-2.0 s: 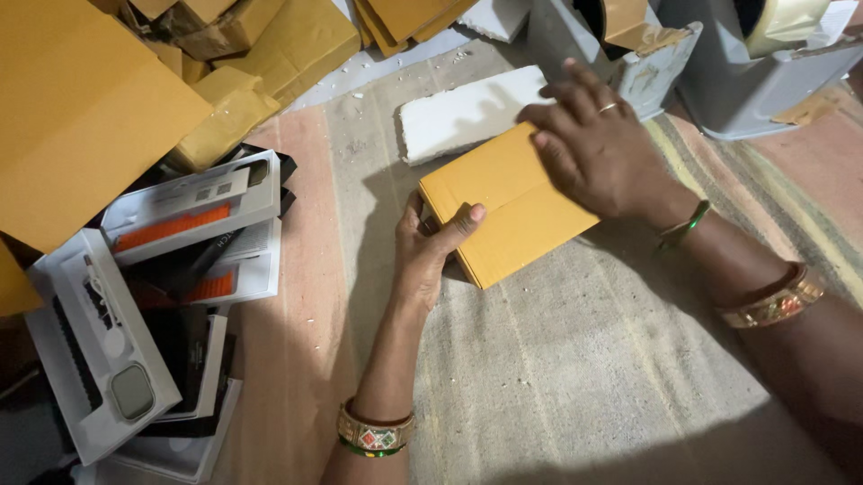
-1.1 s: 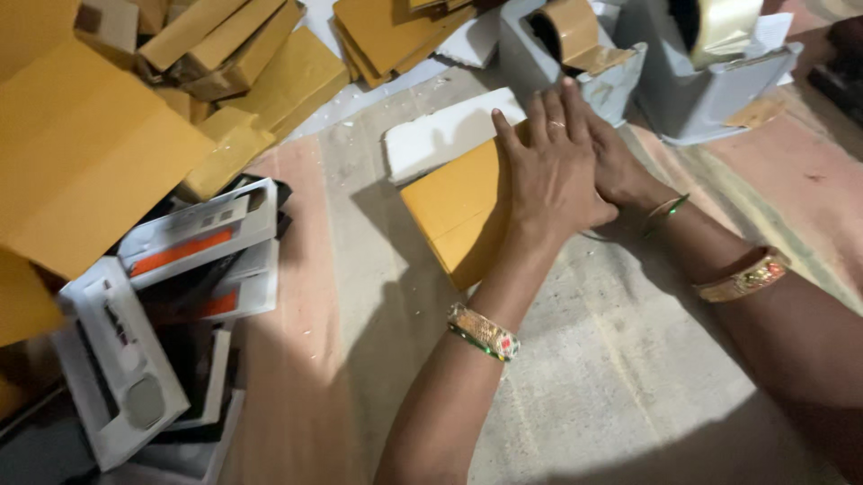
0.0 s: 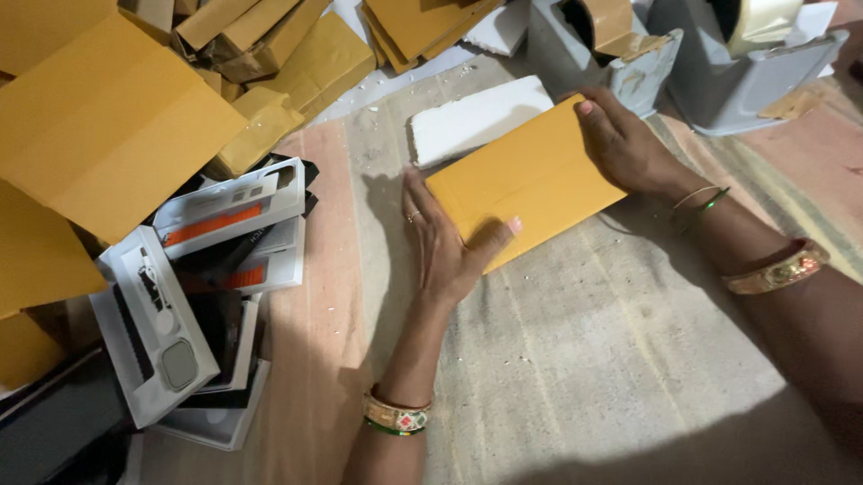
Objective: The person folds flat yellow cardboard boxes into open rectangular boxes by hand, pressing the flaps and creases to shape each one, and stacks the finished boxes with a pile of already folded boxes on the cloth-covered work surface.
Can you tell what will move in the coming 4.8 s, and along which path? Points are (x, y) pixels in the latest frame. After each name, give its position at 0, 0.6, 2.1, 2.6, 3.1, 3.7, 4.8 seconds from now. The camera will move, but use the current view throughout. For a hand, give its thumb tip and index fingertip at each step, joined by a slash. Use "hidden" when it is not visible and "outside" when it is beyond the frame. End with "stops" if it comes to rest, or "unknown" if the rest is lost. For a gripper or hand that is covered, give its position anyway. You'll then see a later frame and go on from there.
yellow cardboard box: (526, 185) (528, 187) outside hidden hidden hidden hidden
left hand: (518, 228)/(407, 169) (469, 199)/(425, 192) outside unknown
right hand: (583, 106)/(567, 103) (587, 110)/(572, 101) (564, 162)/(568, 125) (559, 166)/(559, 130) (559, 164)/(551, 131) (554, 160)/(548, 143) (551, 160)/(546, 144)

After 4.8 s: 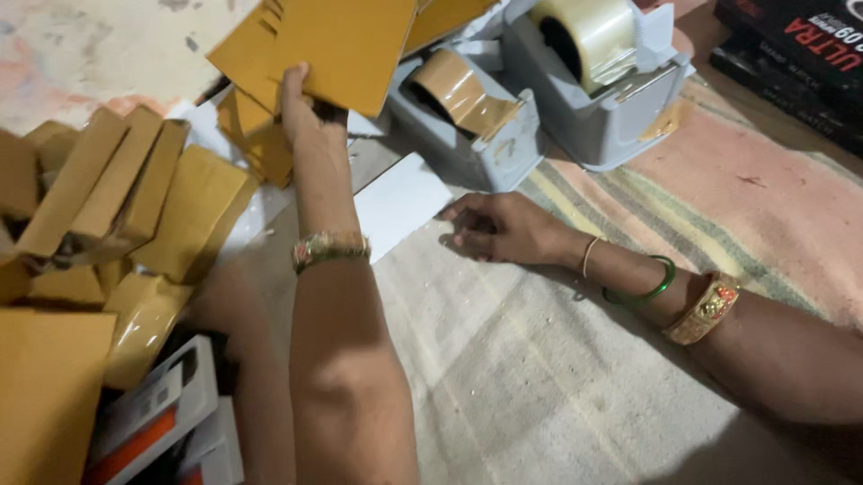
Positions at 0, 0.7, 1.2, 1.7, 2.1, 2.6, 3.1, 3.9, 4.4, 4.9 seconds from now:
yellow cardboard box: (326, 47) (283, 171) (381, 262) (434, 261) (450, 284) (469, 304) stops
stack of flat yellow cardboard boxes: (290, 57) (266, 141) (247, 206) stops
left hand: (292, 43)/(298, 36) (283, 309)/(272, 277) (298, 355)/(286, 324) (363, 350)/(360, 305) (370, 440)/(268, 301) (410, 404)/(406, 317) (401, 393)/(403, 378) (383, 362)/(393, 393) (385, 354)/(408, 352) (393, 328)/(296, 297)
right hand: (455, 241)/(446, 221) (467, 179)/(443, 199) (530, 145)/(466, 155) (528, 149)/(477, 139) (531, 145)/(490, 149) (494, 249)/(451, 153) (494, 261)/(452, 175) (497, 157)/(482, 154) (526, 131)/(495, 151) (528, 269)/(473, 135)

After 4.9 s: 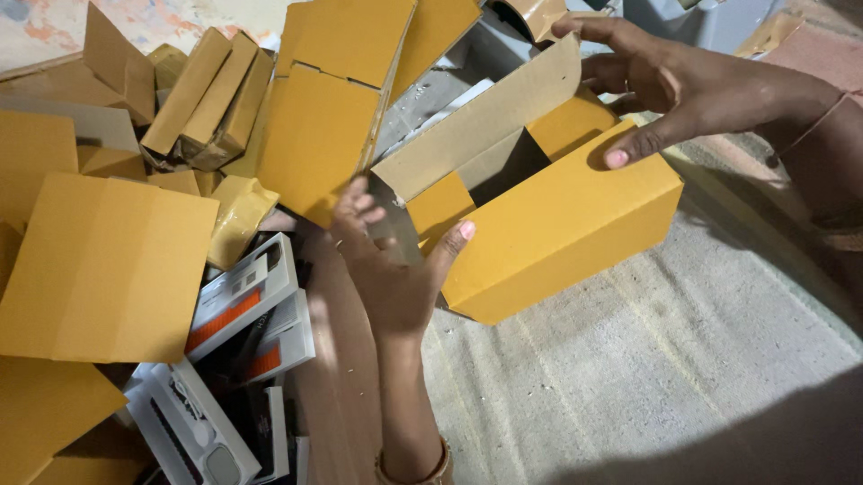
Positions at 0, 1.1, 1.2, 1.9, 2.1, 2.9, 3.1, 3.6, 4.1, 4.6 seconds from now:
yellow cardboard box: (533, 202) (547, 217) (548, 216) (547, 214) (547, 215) (547, 216) (548, 215) (547, 215) (543, 211) (546, 208)
left hand: (460, 224)/(374, 186) (459, 232)/(427, 209) (459, 233)/(429, 211) (433, 253)/(426, 235) (436, 248)/(429, 237) (439, 244)/(435, 237) (443, 244)/(436, 209) (437, 244)/(440, 233) (438, 244)/(442, 221) (544, 251)/(476, 190)
right hand: (601, 169)/(559, 29) (616, 104)/(595, 112) (619, 101)/(596, 112) (634, 157)/(596, 138) (635, 160)/(592, 143) (627, 155)/(605, 162) (630, 157)/(608, 163) (617, 167)/(603, 164) (526, 284)/(507, 195) (533, 294)/(509, 175)

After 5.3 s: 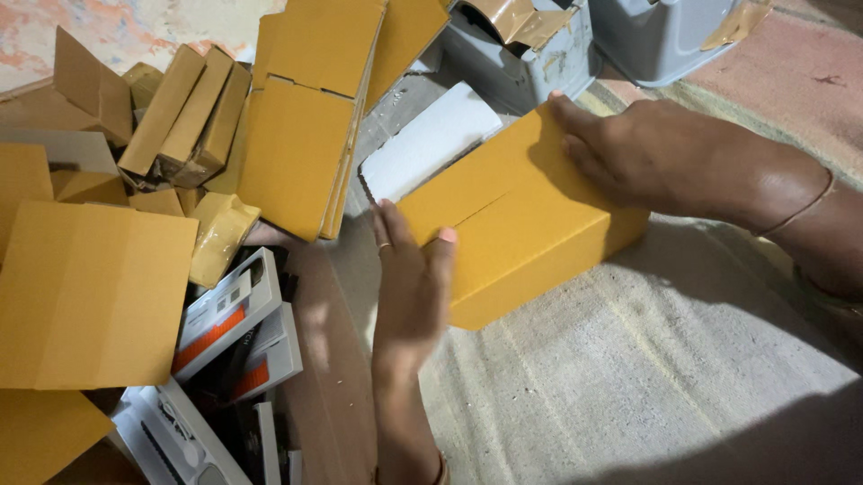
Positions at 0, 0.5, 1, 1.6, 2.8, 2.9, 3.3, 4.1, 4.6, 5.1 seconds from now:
yellow cardboard box: (519, 216) (515, 217) (500, 204) (502, 197) (496, 202) (498, 201) (469, 189) (489, 237) stops
left hand: (449, 230)/(382, 203) (422, 235)/(412, 190) (421, 234)/(406, 194) (423, 242)/(399, 194) (408, 246)/(414, 231) (406, 249)/(422, 237) (408, 276)/(383, 235) (487, 353)/(451, 285) (446, 322)/(454, 307) (442, 315)/(450, 304)
right hand: (573, 149)/(559, 98) (567, 147)/(546, 104) (546, 124)/(527, 105) (425, 295)/(413, 207) (530, 115)/(528, 68) (531, 116)/(531, 78) (533, 111)/(512, 59) (609, 183)/(525, 190) (594, 190)/(568, 187) (585, 161)/(587, 152)

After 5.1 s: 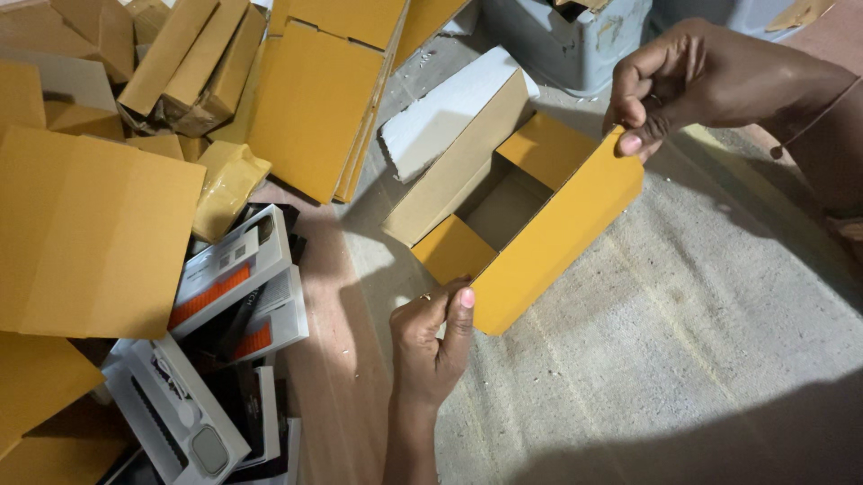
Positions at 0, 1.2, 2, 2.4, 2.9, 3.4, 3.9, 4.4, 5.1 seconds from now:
yellow cardboard box: (515, 213) (523, 213) (520, 214) (529, 224) (533, 223) (531, 222) (531, 222) (529, 221) (511, 179)
left hand: (468, 289)/(474, 279) (469, 287)/(478, 274) (466, 271)/(380, 227) (469, 275)/(424, 241) (459, 271)/(443, 276) (451, 270)/(442, 267) (447, 273)/(419, 245) (451, 283)/(426, 246) (458, 240)/(396, 200)
right hand: (630, 140)/(632, 131) (626, 118)/(622, 136) (594, 180)/(546, 54) (588, 167)/(565, 113) (582, 162)/(574, 140) (580, 149)/(569, 143) (569, 150)/(584, 131) (579, 149)/(582, 135) (566, 93)/(548, 71)

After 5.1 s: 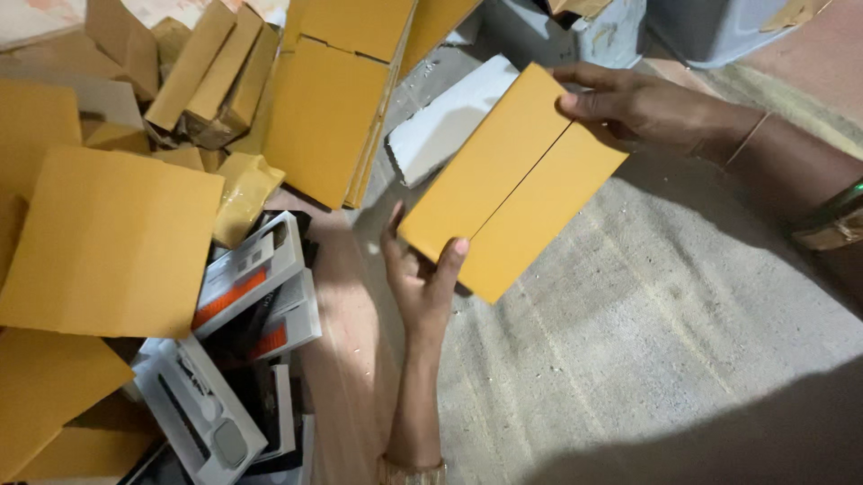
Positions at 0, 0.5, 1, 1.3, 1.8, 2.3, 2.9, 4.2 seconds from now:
yellow cardboard box: (512, 182) (499, 158) (483, 156) (476, 153) (474, 156) (479, 150) (492, 143) (481, 141)
left hand: (461, 242)/(403, 205) (432, 187)/(396, 168) (412, 181)/(410, 163) (408, 185)/(407, 165) (424, 190)/(386, 161) (417, 183)/(383, 151) (455, 158)/(377, 122) (520, 200)/(426, 106)
right hand: (563, 98)/(547, 77) (541, 78)/(527, 53) (528, 74)/(517, 49) (525, 72)/(515, 45) (532, 74)/(518, 53) (540, 61)/(525, 43) (550, 60)/(537, 38) (528, 72)/(515, 51)

